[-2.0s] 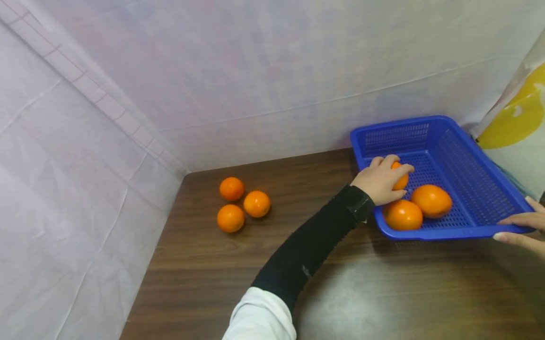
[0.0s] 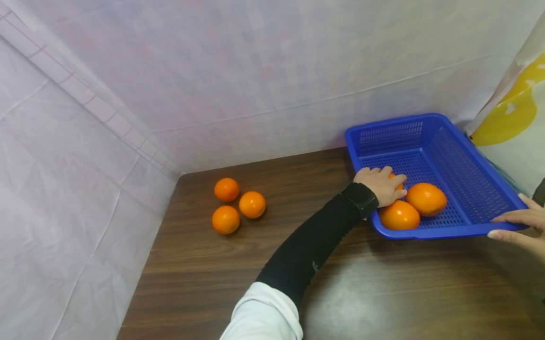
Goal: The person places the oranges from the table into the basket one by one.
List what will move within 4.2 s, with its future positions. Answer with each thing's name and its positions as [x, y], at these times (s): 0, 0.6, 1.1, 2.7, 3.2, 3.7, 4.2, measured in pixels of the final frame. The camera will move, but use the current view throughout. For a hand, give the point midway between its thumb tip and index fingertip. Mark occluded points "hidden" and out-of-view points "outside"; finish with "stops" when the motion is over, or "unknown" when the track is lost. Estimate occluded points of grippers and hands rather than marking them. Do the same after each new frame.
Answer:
left hand: [404, 184] [404, 185] [405, 185] [364, 172] [342, 173] [320, 178] [296, 184]

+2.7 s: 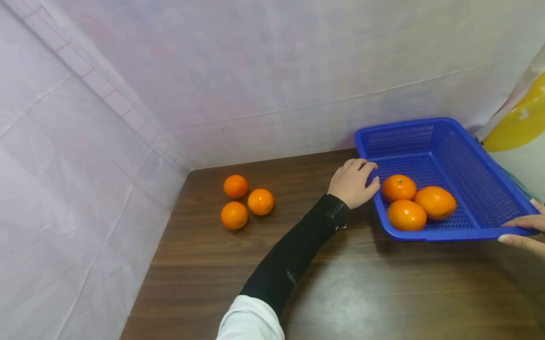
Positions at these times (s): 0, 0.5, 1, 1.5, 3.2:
left hand: [373, 174] [351, 173] [328, 178] [304, 183] [271, 196]

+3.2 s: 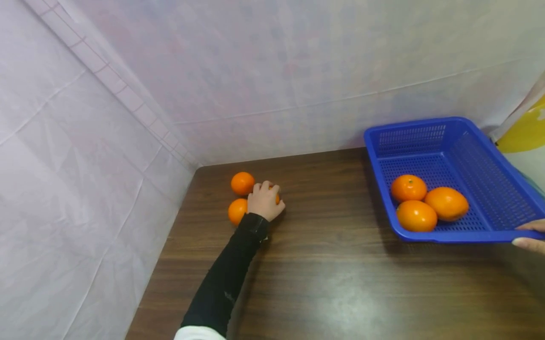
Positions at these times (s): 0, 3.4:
orange: [268, 198] [310, 185]
left hand: [278, 194] [322, 184]

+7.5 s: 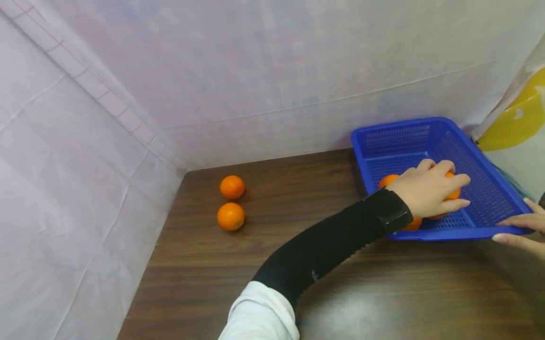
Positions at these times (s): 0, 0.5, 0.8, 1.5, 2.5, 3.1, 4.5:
orange: [445, 187] [457, 198] [461, 204] [457, 208] [449, 211] [448, 213] [449, 218]
orange: hidden hidden hidden [436, 191] [440, 174] stops
left hand: [465, 196] [477, 208] [480, 215] [477, 217] [467, 221] [464, 222] [478, 207]

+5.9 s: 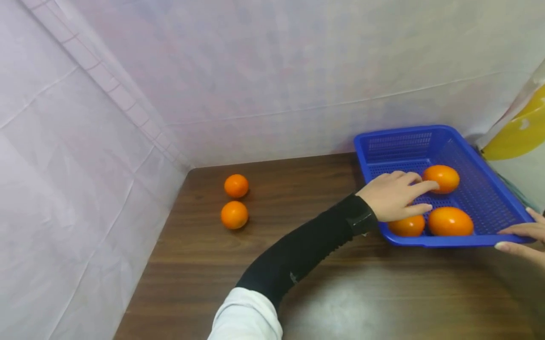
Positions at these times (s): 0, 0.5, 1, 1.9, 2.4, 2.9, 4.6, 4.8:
left hand: [430, 199] [382, 206] [322, 209] [295, 208] [274, 204] [250, 203] [251, 211] [254, 211]

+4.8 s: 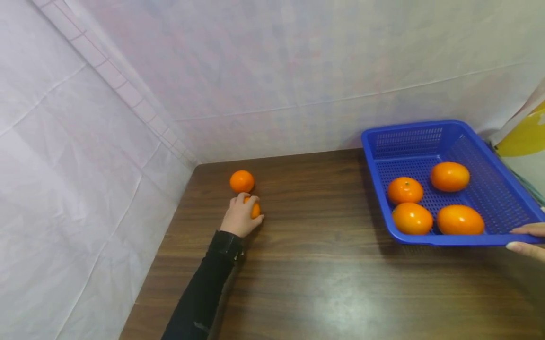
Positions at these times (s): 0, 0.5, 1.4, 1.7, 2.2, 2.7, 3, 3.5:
orange: [249, 208] [271, 201] [313, 184] [327, 178] [343, 172] [375, 163] [397, 162] [421, 164]
left hand: [259, 207] [282, 200] [324, 186] [338, 180] [355, 175] [388, 167] [411, 166] [438, 170]

